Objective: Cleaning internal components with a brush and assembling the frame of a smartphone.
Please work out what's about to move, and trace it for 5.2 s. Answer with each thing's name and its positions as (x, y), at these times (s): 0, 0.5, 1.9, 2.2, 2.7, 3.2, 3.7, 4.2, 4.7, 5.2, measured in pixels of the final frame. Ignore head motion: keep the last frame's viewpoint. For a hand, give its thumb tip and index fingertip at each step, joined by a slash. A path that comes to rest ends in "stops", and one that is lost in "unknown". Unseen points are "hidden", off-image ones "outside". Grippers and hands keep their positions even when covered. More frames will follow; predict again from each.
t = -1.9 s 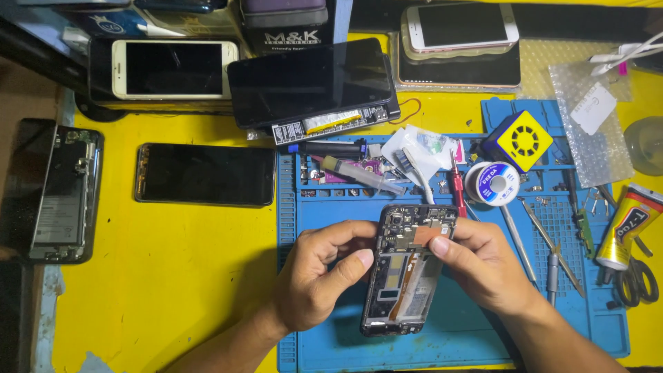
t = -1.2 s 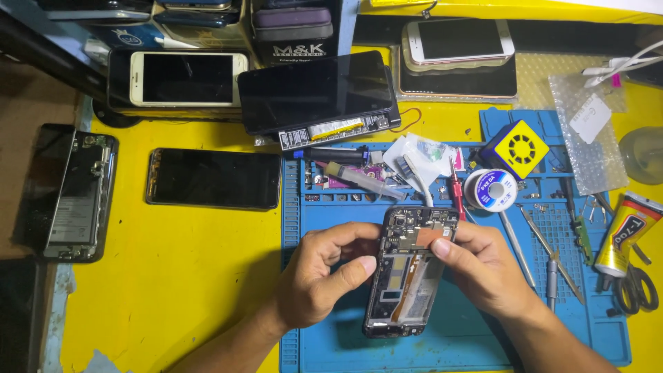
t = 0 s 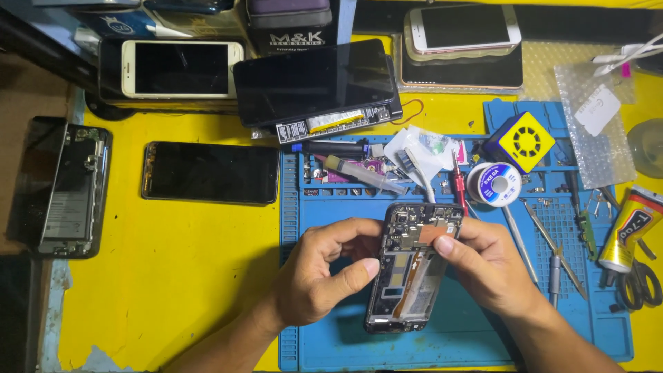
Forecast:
smartphone frame with circuit board: (412, 267) (414, 267) (418, 232) (418, 231) (411, 236) (385, 223) (350, 210) (342, 232) (354, 238) (364, 250)
white and blue toothbrush: (429, 192) (429, 192) (429, 192) (429, 192) (429, 192) (429, 192) (429, 192) (429, 192) (482, 200) (403, 273)
left hand: (378, 265)/(393, 244) (383, 264)/(393, 245) (391, 254)/(391, 244) (393, 256)/(393, 247) (378, 235)/(381, 231) (386, 250)/(413, 228) (305, 196)/(387, 194) (318, 205)/(373, 217) (346, 217)/(373, 190) (353, 223)/(377, 191)
right hand: (440, 241)/(415, 234) (440, 242)/(416, 233) (406, 272)/(414, 249) (411, 268)/(416, 257) (441, 238)/(441, 224) (462, 220)/(457, 211) (622, 192)/(608, 209) (516, 246)/(517, 241) (481, 217)/(483, 200) (416, 276)/(397, 267)

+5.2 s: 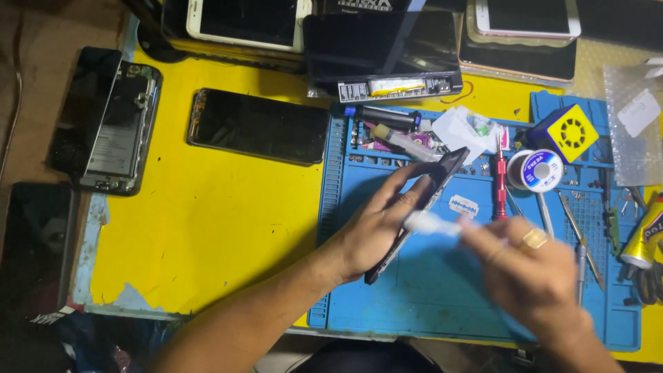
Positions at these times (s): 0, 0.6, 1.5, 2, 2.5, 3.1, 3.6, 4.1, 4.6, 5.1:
smartphone frame with circuit board: (416, 214) (416, 214) (403, 197) (406, 210) (414, 225) (443, 214) (450, 226) (460, 236) (469, 259) (462, 267)
white and blue toothbrush: (468, 233) (434, 271) (616, 173) (605, 184) stops
silver craft knife: (546, 218) (546, 218) (546, 218) (568, 267) (494, 314) (498, 281) (521, 282) (523, 289) (542, 307) (542, 316)
left hand: (418, 182)/(430, 162) (417, 181)/(427, 159) (393, 163)/(425, 193) (421, 181)/(421, 214) (429, 184)/(454, 180) (425, 196)/(424, 155) (433, 206)/(432, 174) (439, 221)/(437, 196) (444, 218)/(438, 229) (441, 216)/(431, 229)
right hand: (465, 244)/(452, 232) (455, 263)/(439, 246) (558, 217)/(566, 203) (568, 260)/(567, 235) (457, 299)/(451, 279) (467, 260)/(450, 265) (474, 264)/(466, 276) (482, 271)/(469, 274) (495, 288)/(483, 298) (490, 300)/(482, 314)

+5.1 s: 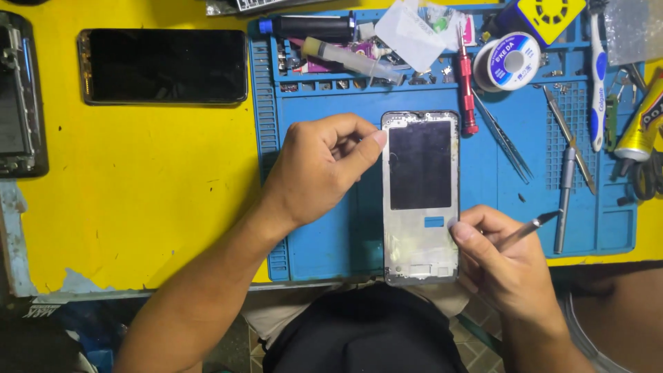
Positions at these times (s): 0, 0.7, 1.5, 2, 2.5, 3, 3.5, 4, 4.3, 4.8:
smartphone frame with circuit board: (421, 197) (391, 228) (385, 223) stops
silver craft knife: (516, 236) (465, 277) (425, 230) (417, 222) (415, 216) (409, 199) (406, 182) (400, 171) stops
left hand: (382, 139)/(376, 158) (360, 278)/(365, 225) (369, 282)/(366, 258) (384, 278)/(381, 256) (376, 270)/(382, 254) (373, 268)/(380, 258) (380, 268)/(378, 267) (382, 265)/(378, 267) (377, 264)/(380, 270) (379, 260)/(377, 267)
right hand: (459, 228)/(453, 245) (434, 276)/(447, 257) (400, 239)/(388, 231) (383, 235)/(379, 225) (383, 228)/(377, 221) (376, 213)/(372, 204) (373, 198)/(369, 188) (368, 185)/(363, 175) stops

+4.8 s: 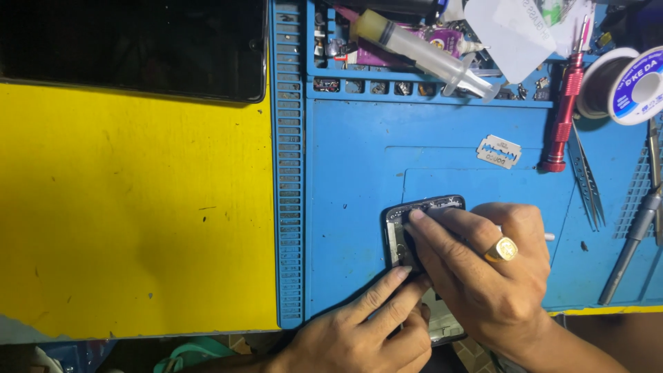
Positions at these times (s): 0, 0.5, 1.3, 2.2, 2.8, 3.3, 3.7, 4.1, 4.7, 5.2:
smartphone frame with circuit board: (426, 273) (426, 275) (427, 274) (436, 282) (470, 270) (467, 274) (459, 278) (461, 281) (463, 274) (464, 272)
silver craft knife: (474, 226) (477, 224) (479, 223) (588, 268) (571, 310) (469, 305) stops
left hand: (424, 331)/(414, 328) (430, 336)/(415, 329) (429, 328)/(420, 327) (457, 307)/(481, 285) (447, 317)/(487, 244) (379, 304)/(399, 273) (374, 267)/(403, 265) (371, 266)/(403, 265) (385, 303)/(406, 263) (385, 303)/(407, 262)
right hand: (421, 225)/(418, 214) (421, 224)/(416, 213) (421, 224)/(415, 211) (563, 263)/(556, 251) (527, 302)/(524, 297) (423, 305)/(420, 295) (419, 295)/(415, 294) (418, 303)/(416, 299) stops

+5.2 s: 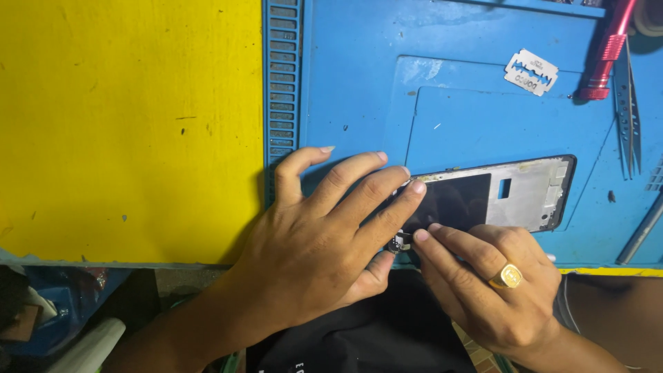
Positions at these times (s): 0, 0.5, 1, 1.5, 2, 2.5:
silver craft knife: (478, 248) (476, 245) (478, 251) (481, 254) (486, 246) (493, 236)
right hand: (425, 245)/(423, 236) (426, 247)/(424, 236) (421, 248)/(419, 238) (421, 257)/(419, 245) (421, 255)/(419, 247) (423, 260)/(423, 251)

